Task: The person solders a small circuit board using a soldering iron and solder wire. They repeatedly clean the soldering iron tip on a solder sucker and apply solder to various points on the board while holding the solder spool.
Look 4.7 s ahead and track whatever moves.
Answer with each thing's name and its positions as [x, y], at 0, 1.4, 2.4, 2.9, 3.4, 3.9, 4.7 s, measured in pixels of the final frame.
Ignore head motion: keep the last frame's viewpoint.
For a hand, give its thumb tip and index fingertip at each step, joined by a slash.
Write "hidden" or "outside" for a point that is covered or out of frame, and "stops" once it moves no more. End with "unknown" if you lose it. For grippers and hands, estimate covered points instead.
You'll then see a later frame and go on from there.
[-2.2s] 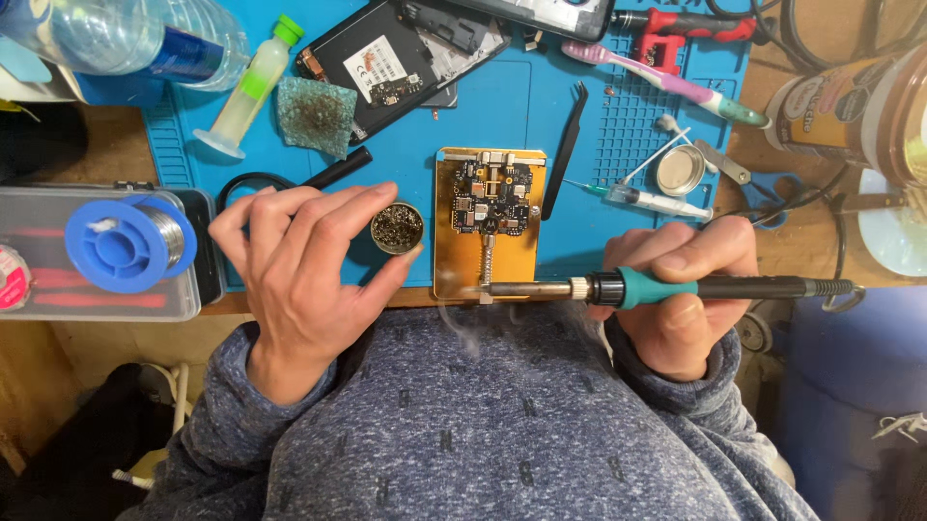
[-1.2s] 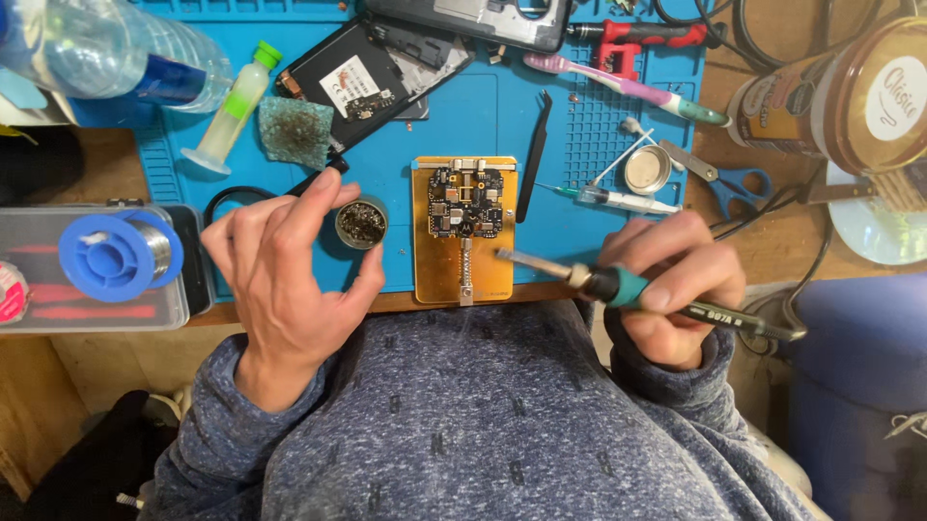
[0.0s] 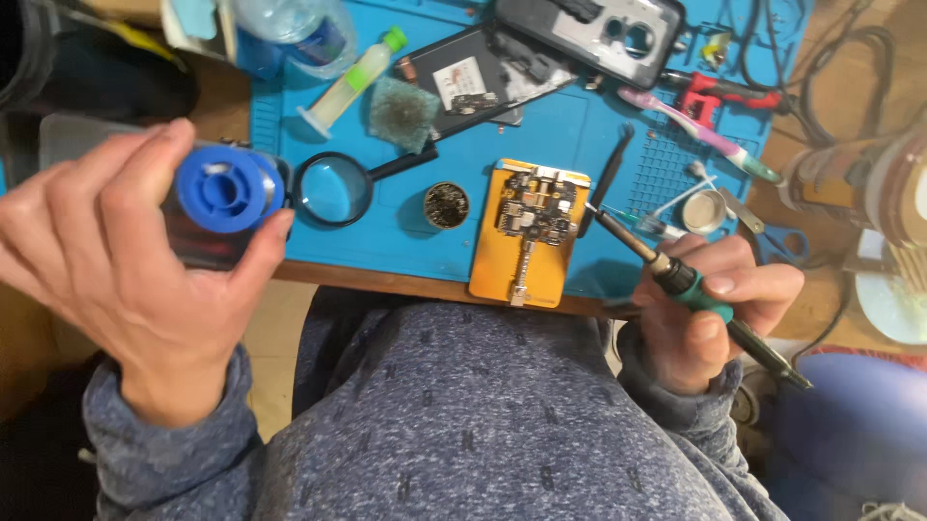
soldering iron with teal grip: [692, 289] [666, 231] [742, 262] [733, 256] [713, 246] [707, 253] [706, 260]
blue solder wire spool: [227, 188] [542, 282] [494, 245] [501, 244] [503, 247] [509, 246] [514, 249]
left hand: [286, 205]/[179, 136] [556, 281]/[578, 242] [513, 272]/[502, 184] [522, 263]/[515, 188] [518, 269]/[516, 197] [526, 264]/[523, 200] [532, 270]/[530, 206]
right hand: [708, 318]/[725, 289] [623, 273]/[659, 250] [780, 285]/[775, 271] [765, 266]/[768, 264] [752, 255]/[753, 249] [747, 259]/[749, 257] [747, 267]/[745, 262]

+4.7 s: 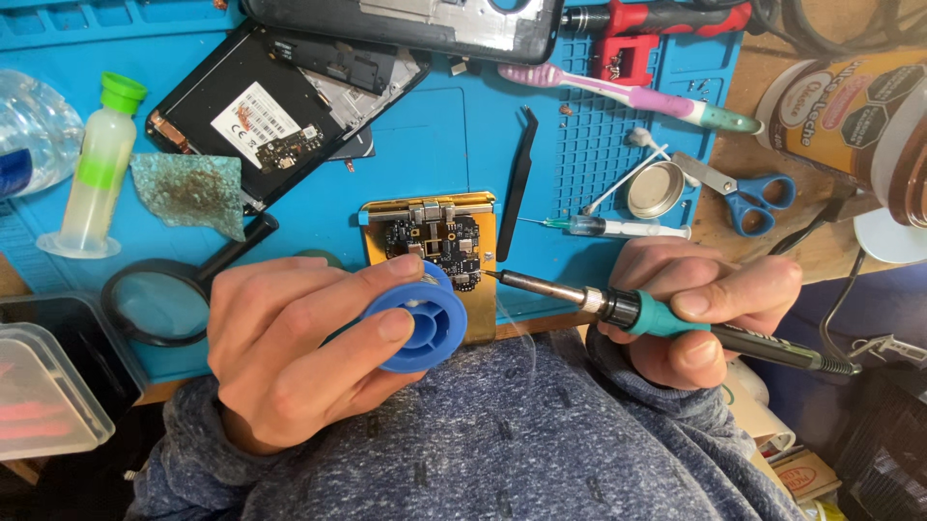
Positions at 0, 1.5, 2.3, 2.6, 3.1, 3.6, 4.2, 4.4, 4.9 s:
soldering iron with teal grip: [649, 314] [627, 310] [669, 269] [654, 290] [638, 311] [626, 313] [622, 312] stops
blue solder wire spool: [416, 318] [324, 215] [310, 214] stops
left hand: [435, 361]/[395, 320] [367, 235]/[317, 168] [451, 433]/[411, 366] [441, 422]/[396, 374] [438, 428]/[400, 372] [427, 424]/[397, 357] [425, 404]/[392, 344] [420, 400]/[390, 345] [408, 397]/[384, 344]
right hand: [699, 338]/[701, 305] [642, 339]/[673, 312] [746, 309]/[721, 248] [678, 288]/[702, 278] [647, 367]/[685, 308] [646, 358]/[676, 319] [636, 357]/[673, 316] stops

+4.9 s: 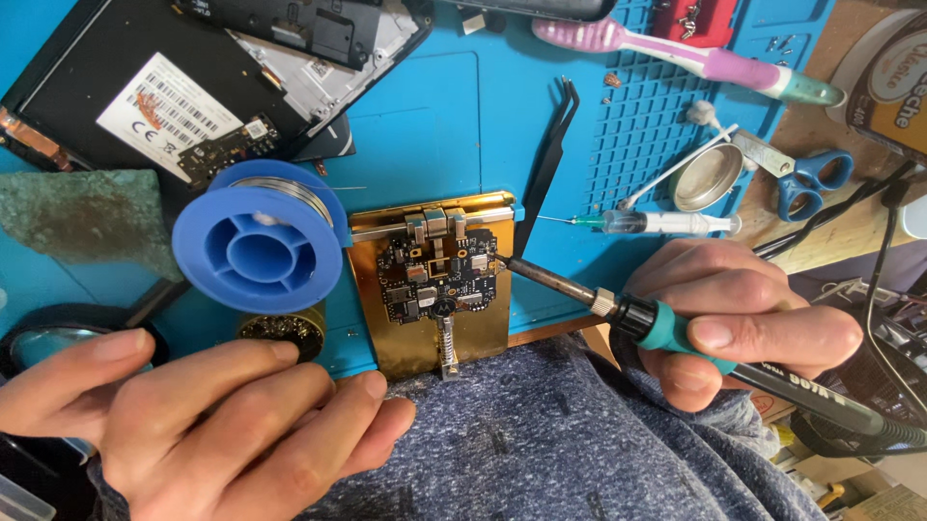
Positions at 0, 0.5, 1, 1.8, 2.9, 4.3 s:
soldering iron with teal grip: [665, 327] [669, 329] [662, 327] [668, 327] [681, 354] [703, 375]
gold holder with clamped circuit board: [435, 282] [435, 282] [435, 282] [435, 282] [435, 282] [443, 303]
left hand: [409, 431]/[375, 377] [403, 431]/[372, 379] [400, 437]/[372, 379] [399, 434]/[374, 381] [452, 434]/[392, 351] [438, 389]/[381, 286]
right hand: [687, 383]/[734, 338] [699, 387]/[738, 338] [681, 392]/[734, 347] [687, 387]/[738, 341] [707, 421]/[736, 373] [738, 423]/[750, 378]

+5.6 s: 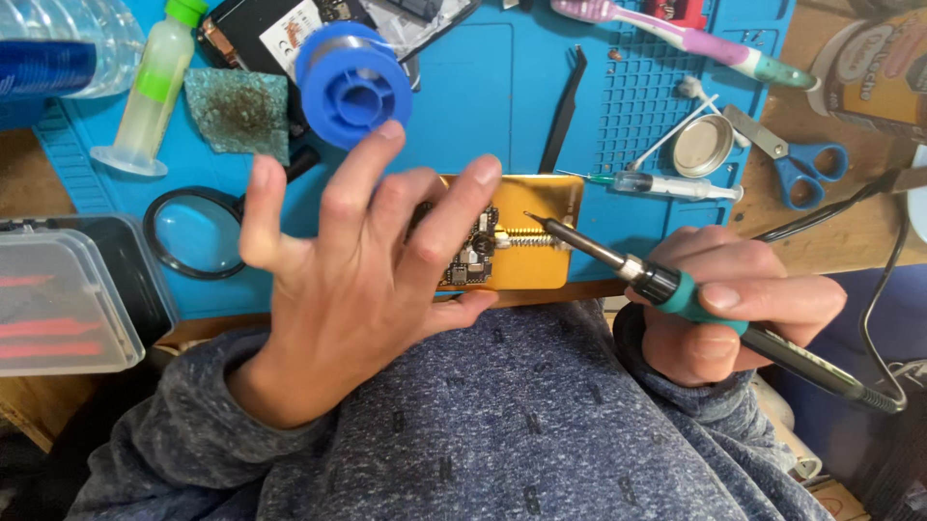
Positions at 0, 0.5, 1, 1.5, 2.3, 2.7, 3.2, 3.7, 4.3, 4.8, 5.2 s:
soldering iron with teal grip: [681, 294] [603, 284] [572, 273] [568, 270] [564, 269] [564, 273] [560, 274] [562, 276] [670, 290] [733, 316] [735, 309]
gold holder with clamped circuit board: [492, 233] [488, 242] [475, 225] [481, 230] [481, 234] [480, 235] [479, 237] [479, 238] [486, 232] stops
black curved tweezers: [562, 116] [562, 116] [562, 116] [562, 116] [562, 116] [562, 116] [562, 116] [562, 116] [562, 116] [562, 116] [550, 132]
left hand: [508, 288]/[478, 164] [493, 269]/[437, 184] [459, 277]/[438, 192] [473, 275]/[438, 193] [478, 279]/[440, 194] [482, 278]/[438, 190] [484, 267]/[437, 186] [473, 248]/[438, 185] [410, 184]/[443, 143] [533, 81]/[521, 149] [521, 59]/[502, 137]
right hand: [713, 338]/[726, 292] [635, 314]/[649, 287] [594, 306]/[619, 278] [591, 306]/[615, 277] [585, 304]/[611, 278] [585, 309]/[610, 282] [578, 317]/[599, 282] [578, 317]/[603, 283] [712, 310]/[705, 285] [784, 337]/[766, 311] [780, 330]/[771, 305]

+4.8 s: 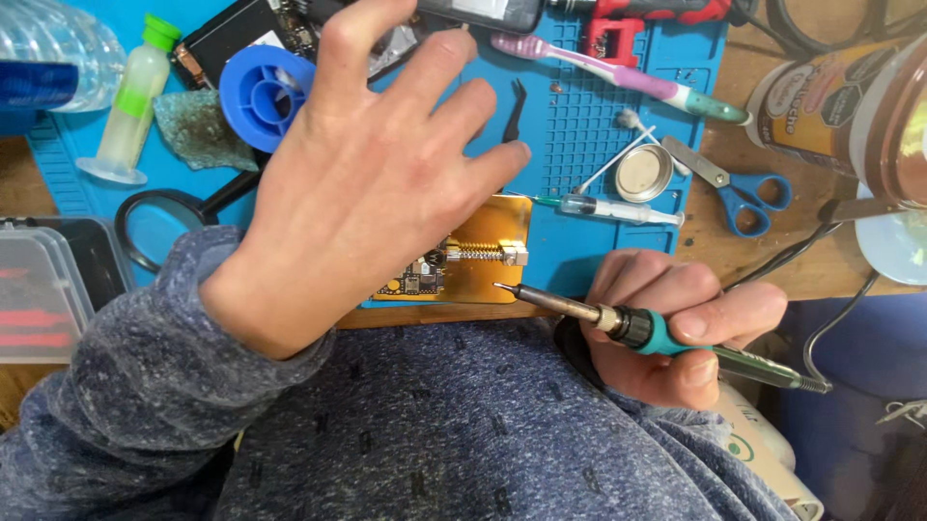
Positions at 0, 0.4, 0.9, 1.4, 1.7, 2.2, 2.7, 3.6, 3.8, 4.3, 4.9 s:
soldering iron with teal grip: [656, 333] [657, 326] [662, 327] [665, 324] [660, 322] [597, 293] [547, 271] [525, 285] [518, 288] [504, 292] [498, 286]
black curved tweezers: [513, 119] [501, 143] [487, 172] [481, 162] [404, 233] [231, 394] [272, 314] [287, 301] [287, 309] [287, 302] [293, 300]
left hand: [477, 108]/[464, 169] [465, 87]/[444, 157] [446, 74]/[435, 138] [424, 50]/[415, 124] [397, 83]/[395, 143] [271, 330]/[236, 249] [315, 282]/[293, 263] [311, 263]/[312, 248] [316, 250]/[312, 253] stops
right hand: [699, 354]/[687, 329] [694, 347]/[692, 324] [697, 348]/[701, 319] [695, 345]/[697, 319] [691, 345]/[693, 321] [579, 310]/[629, 273] [553, 298]/[581, 259] [530, 310]/[554, 281] [518, 322]/[537, 293] [502, 329]/[515, 303] [493, 317]/[510, 301]

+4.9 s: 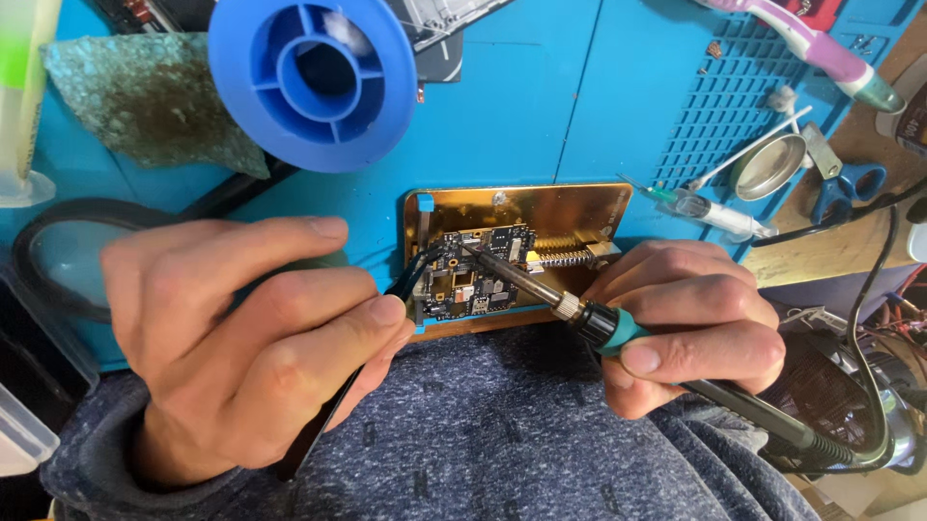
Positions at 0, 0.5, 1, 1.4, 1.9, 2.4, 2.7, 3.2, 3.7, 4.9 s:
black curved tweezers: [355, 365] [351, 364] [347, 366] [346, 365] [348, 362] [349, 359] [349, 359] [341, 352] [341, 348] [343, 341]
left hand: [387, 311]/[390, 304] [384, 309]/[387, 305] [378, 315]/[385, 304] [378, 312]/[386, 301] [390, 314]/[388, 301] [381, 306]/[388, 301] [379, 306]/[386, 298] [396, 309]/[395, 302] [384, 281]/[393, 292] [391, 291]/[391, 289]
right hand: [615, 368]/[647, 356] [614, 374]/[647, 354] [619, 369]/[658, 352] [615, 375]/[655, 351] [614, 375]/[649, 351] [612, 374]/[650, 349] [611, 378]/[647, 349] [609, 374]/[646, 352] [624, 369]/[666, 340] [616, 378]/[648, 347]

